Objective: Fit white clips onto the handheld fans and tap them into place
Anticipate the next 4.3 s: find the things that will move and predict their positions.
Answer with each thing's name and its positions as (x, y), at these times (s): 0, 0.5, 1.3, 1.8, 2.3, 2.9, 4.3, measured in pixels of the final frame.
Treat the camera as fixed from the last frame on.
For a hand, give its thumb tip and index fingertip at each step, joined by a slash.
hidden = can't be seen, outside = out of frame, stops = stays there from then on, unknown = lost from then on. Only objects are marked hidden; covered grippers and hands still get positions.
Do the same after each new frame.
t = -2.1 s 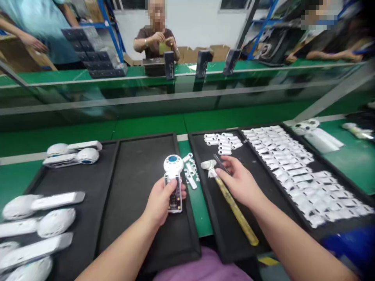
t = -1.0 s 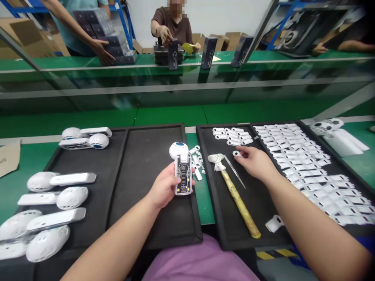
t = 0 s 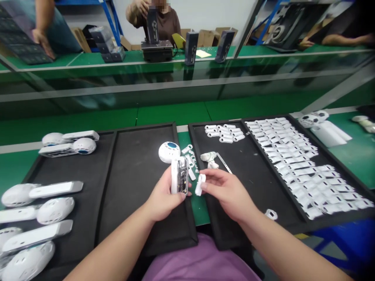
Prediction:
white handheld fan: (176, 165) (178, 169) (179, 171) (180, 172) (180, 173) (177, 171) (175, 170)
white plastic clip: (200, 184) (189, 182) (193, 193) hidden hidden hidden hidden
left hand: (188, 195)/(186, 167) (190, 197)/(187, 167) (195, 202)/(189, 175) (194, 202)/(189, 176) (192, 202)/(189, 174) (185, 196)/(185, 176) (188, 195)/(184, 173)
right hand: (200, 186)/(199, 173) (186, 188)/(188, 176) (197, 200)/(191, 191) (192, 183)/(189, 185) (192, 182)/(189, 184) (190, 189)/(188, 193) (190, 189)/(194, 190)

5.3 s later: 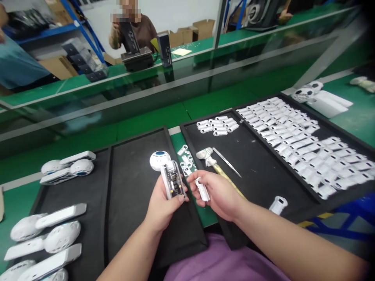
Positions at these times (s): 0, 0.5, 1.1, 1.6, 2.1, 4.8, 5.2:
white handheld fan: (168, 173) (169, 175) (172, 174) (163, 173) (165, 167) stops
yellow-handled padded hammer: (221, 173) (221, 173) (221, 173) (227, 183) (199, 206) (197, 200) (200, 195)
white plastic clip: (202, 190) (184, 186) (180, 186) (161, 180) (163, 181) (156, 188) (156, 186)
left hand: (187, 195)/(179, 176) (188, 201)/(174, 171) (187, 195)/(178, 173) (167, 192)/(166, 174) (170, 195)/(166, 176) (165, 200)/(159, 175) (167, 200)/(161, 176)
right hand: (197, 181)/(190, 180) (180, 187)/(181, 176) (178, 189)/(179, 180) (220, 178)/(226, 176) (211, 211)/(208, 210) (198, 204)/(202, 205) (200, 199)/(199, 199)

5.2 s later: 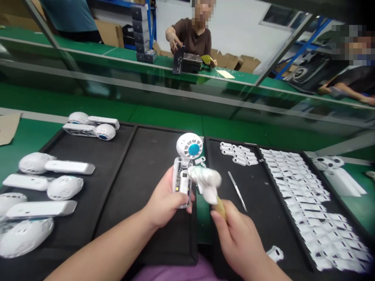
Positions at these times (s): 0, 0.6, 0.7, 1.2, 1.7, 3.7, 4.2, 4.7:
white handheld fan: (185, 166) (192, 164) (188, 172) (186, 170) (177, 172) (219, 114) stops
white handheld fan: (47, 185) (47, 185) (47, 185) (47, 185) (47, 185) hidden (51, 184) (163, 192)
yellow-handled padded hammer: (220, 209) (219, 224) (219, 226) (239, 210) stops
white plastic clip: (275, 254) (275, 254) (275, 254) (275, 254) (275, 254) (290, 255) (276, 236) (263, 218)
left hand: (193, 199)/(190, 174) (198, 204)/(193, 173) (197, 203)/(194, 174) (190, 198)/(191, 176) (184, 188)/(189, 176) unknown

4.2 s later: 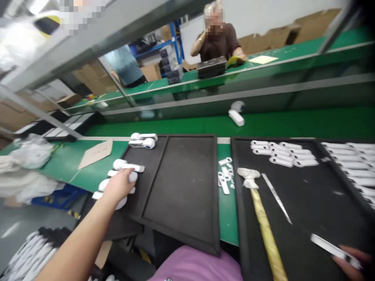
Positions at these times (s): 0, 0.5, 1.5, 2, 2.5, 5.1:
white handheld fan: (124, 176) (175, 183) (244, 193) (216, 179) (215, 177) (298, 134)
white handheld fan: (128, 166) (128, 166) (128, 166) (128, 166) (128, 166) (170, 166)
yellow-handled padded hammer: (262, 221) (262, 221) (262, 221) (267, 210) (243, 235) (303, 255)
white plastic clip: (339, 259) (304, 230) (260, 223) (220, 196) (218, 199) hidden
left hand: (131, 181)/(132, 169) (174, 172)/(174, 159) (244, 229)/(229, 183) (218, 204)/(218, 179) (224, 209)/(224, 186) (192, 189)/(188, 176)

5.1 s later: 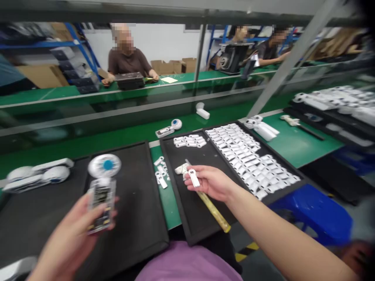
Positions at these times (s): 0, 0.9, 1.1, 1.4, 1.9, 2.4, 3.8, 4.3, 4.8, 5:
white handheld fan: (103, 191) (164, 182) (162, 181) (149, 180) (152, 174) (164, 178) (162, 184) (164, 183) (158, 183) (159, 183)
yellow-handled padded hammer: (206, 201) (206, 201) (206, 201) (195, 188) (207, 197) stops
white plastic clip: (194, 178) (168, 196) (167, 194) (151, 191) (157, 191) (171, 199) (169, 214) (172, 212) stops
left hand: (125, 201)/(121, 191) (171, 208)/(161, 178) (170, 205)/(160, 179) (158, 203)/(153, 179) (161, 200)/(150, 173) (168, 203)/(160, 174) (166, 217)/(164, 184) (166, 215)/(165, 182) (169, 217)/(163, 182) (170, 215)/(164, 180)
right hand: (193, 174)/(189, 169) (167, 198)/(169, 188) (164, 197)/(167, 186) (186, 197)/(192, 183) (184, 196)/(185, 179) (172, 194)/(170, 187) (170, 210)/(168, 200) (171, 209)/(167, 199) (173, 211)/(172, 200) (174, 210)/(172, 200)

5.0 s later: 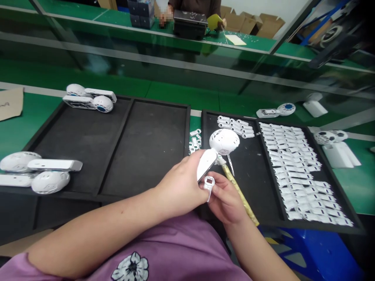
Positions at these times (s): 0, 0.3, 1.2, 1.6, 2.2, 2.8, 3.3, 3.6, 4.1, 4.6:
white handheld fan: (214, 153) (217, 147) (227, 140) hidden hidden (203, 87) (216, 59) stops
white handheld fan: (89, 103) (89, 103) (89, 103) (89, 103) (89, 103) (89, 103) (128, 123) (148, 133) (171, 145) (182, 143)
yellow-handled padded hammer: (236, 187) (236, 187) (230, 174) (220, 186) (230, 191) (225, 168) (230, 184) stops
white plastic clip: (209, 187) (208, 175) (191, 159) (196, 147) (190, 156) hidden hidden hidden hidden hidden
white plastic clip: hidden hidden hidden hidden hidden hidden hidden (232, 139) (228, 149) (201, 160)
left hand: (207, 188)/(209, 152) (201, 179)/(197, 147) (196, 172)/(193, 146) (200, 166)/(200, 141) (198, 170)/(196, 135) (192, 108)/(183, 97) unknown
right hand: (212, 185)/(209, 174) (211, 172)/(211, 163) (219, 174)/(230, 164) (225, 194)/(222, 200) (221, 186)/(217, 190) (223, 173)/(223, 175) (240, 134)/(241, 128) (231, 139)/(233, 138) (231, 148)/(229, 140) (202, 166)/(203, 153)

